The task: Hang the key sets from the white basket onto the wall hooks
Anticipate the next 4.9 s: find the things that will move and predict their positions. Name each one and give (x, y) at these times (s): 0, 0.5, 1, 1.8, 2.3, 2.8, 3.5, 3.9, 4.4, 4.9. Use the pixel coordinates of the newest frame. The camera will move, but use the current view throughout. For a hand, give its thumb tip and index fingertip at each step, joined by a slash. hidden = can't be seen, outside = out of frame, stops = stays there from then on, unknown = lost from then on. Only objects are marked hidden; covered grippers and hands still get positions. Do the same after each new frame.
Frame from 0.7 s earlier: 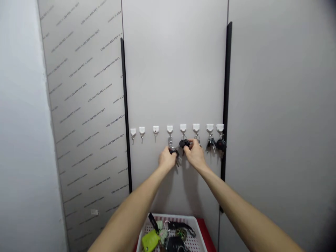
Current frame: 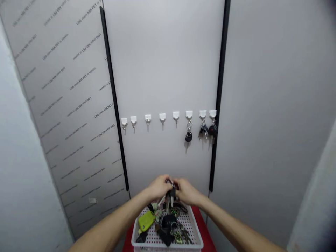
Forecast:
round black key on a ring: (188, 136) (191, 135) (195, 109) (172, 202) hidden hidden hidden hidden hidden hidden
bunch of black and silver keys: (203, 131) (204, 129) (203, 118) hidden hidden hidden hidden hidden hidden hidden
bunch of large black keys: (213, 131) (213, 131) (213, 131) (213, 131) (216, 128) (202, 153) (179, 194) (167, 214) hidden hidden
left hand: (170, 186)/(174, 184) (192, 143)/(185, 138) (190, 115)/(190, 117) (166, 195)/(169, 196) (159, 223)/(158, 222) (153, 227)/(157, 225) (154, 227)/(157, 224) (160, 194)/(159, 201) (151, 139)/(153, 159) (148, 145)/(150, 164)
right hand: (173, 190)/(169, 193) (203, 130)/(207, 123) (210, 115)/(207, 117) (185, 172)/(179, 172) (214, 124)/(215, 125) unknown

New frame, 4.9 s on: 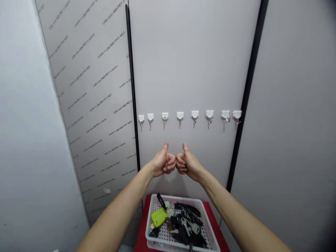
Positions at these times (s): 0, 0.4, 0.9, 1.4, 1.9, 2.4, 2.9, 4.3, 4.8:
keychain with neon tag, pale green charms and black strap: (160, 216) (160, 216) (168, 209) (168, 207) (159, 217) (159, 217) (164, 208) (170, 216) (169, 210)
left hand: (166, 143)/(169, 162) (161, 190)/(160, 187) (167, 206)/(169, 208) (168, 209)/(167, 199) (178, 204)/(180, 201) (167, 203)/(167, 194) (164, 213)/(163, 203) (167, 193)/(170, 204) (170, 197)/(168, 192)
right hand: (183, 144)/(185, 163) (174, 204)/(176, 205) (179, 213)/(178, 214) (184, 204)/(182, 200) (181, 191)/(180, 189) (181, 220)/(177, 213) (183, 216)/(183, 220) (174, 208)/(173, 211) (174, 208)/(172, 209)

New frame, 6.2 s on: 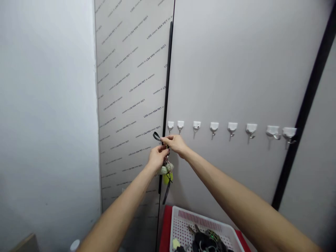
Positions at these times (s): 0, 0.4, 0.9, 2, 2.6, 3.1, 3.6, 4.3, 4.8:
black keys with silver clip: hidden hidden hidden (206, 248) (207, 244) (207, 233) (194, 189) (180, 146) (177, 148)
left hand: (170, 150)/(170, 148) (172, 148)/(171, 146) (173, 149)/(174, 147) (192, 234)/(194, 225) outside/(199, 238) (206, 228)/(212, 231) (196, 180)/(197, 183) (184, 136)/(183, 140) (185, 175)/(182, 168)
right hand: (162, 139)/(162, 141) (170, 134)/(171, 136) (171, 136)/(171, 136) (217, 242)/(213, 240) (214, 251)/(213, 245) (213, 216)/(210, 214) (198, 174)/(200, 174) (182, 133)/(181, 131) (198, 174)/(194, 170)

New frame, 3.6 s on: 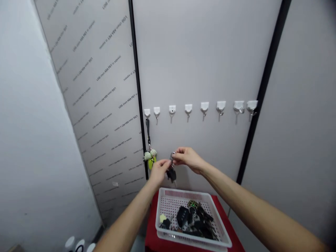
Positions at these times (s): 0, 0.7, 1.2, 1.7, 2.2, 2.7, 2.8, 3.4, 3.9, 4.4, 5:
black car fob with leather strap: (183, 216) (183, 216) (183, 216) (189, 211) (178, 206) (172, 200) (169, 199) (181, 200) (174, 143) stops
black keys with silver clip: (172, 170) (159, 132) (157, 135) stops
left hand: (171, 162)/(174, 164) (158, 122)/(158, 126) (163, 160)/(161, 153) (191, 221)/(187, 205) (180, 204)/(178, 200) (171, 192)/(169, 191) (167, 191)/(164, 188) (180, 181)/(182, 180) (176, 125)/(178, 127) (174, 127)/(177, 132) (173, 154)/(172, 148)
right hand: (173, 156)/(174, 156) (157, 119)/(157, 117) (175, 156)/(172, 153) (195, 210)/(191, 207) (195, 210)/(190, 205) (189, 223)/(188, 222) (190, 215)/(188, 217) (180, 173)/(181, 169) (173, 116)/(177, 113) (171, 119)/(174, 118) (184, 167)/(183, 164)

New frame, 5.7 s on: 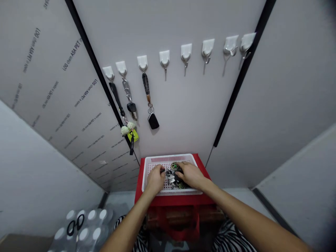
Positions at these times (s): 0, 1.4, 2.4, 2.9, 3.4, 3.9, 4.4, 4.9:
key set with olive and brass charms: (176, 167) (170, 176) (163, 158) (164, 157) (171, 96) (168, 88) (164, 89) (164, 89)
left hand: (164, 173)/(165, 171) (167, 178)/(168, 173) (162, 152)/(160, 150) (161, 148)/(158, 145) (166, 99)/(169, 95) (164, 83)/(164, 80) (161, 153)/(163, 147) (169, 184)/(169, 176)
right hand: (177, 173)/(175, 165) (172, 155)/(174, 154) (166, 159)/(164, 159) (168, 153)/(166, 158) (170, 83)/(170, 90) (166, 69)/(165, 77) (178, 146)/(174, 144) (178, 182)/(172, 173)

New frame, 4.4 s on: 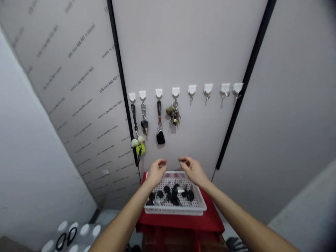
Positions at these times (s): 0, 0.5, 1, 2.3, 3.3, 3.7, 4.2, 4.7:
black-headed keys on a ring: hidden hidden (170, 197) (169, 183) (186, 131) (192, 106) (193, 111) (193, 111)
left hand: (166, 168)/(168, 162) (170, 203)/(171, 194) (164, 189)/(166, 187) (168, 178)/(168, 176) (187, 130)/(188, 134) (190, 103)/(194, 108) (184, 154)/(186, 157) (173, 207)/(176, 195)
right hand: (182, 164)/(179, 161) (180, 202)/(174, 191) (178, 197)/(179, 195) (175, 184)/(172, 185) (192, 121)/(193, 124) (195, 97)/(197, 99) (196, 130)/(193, 132) (186, 204)/(180, 196)

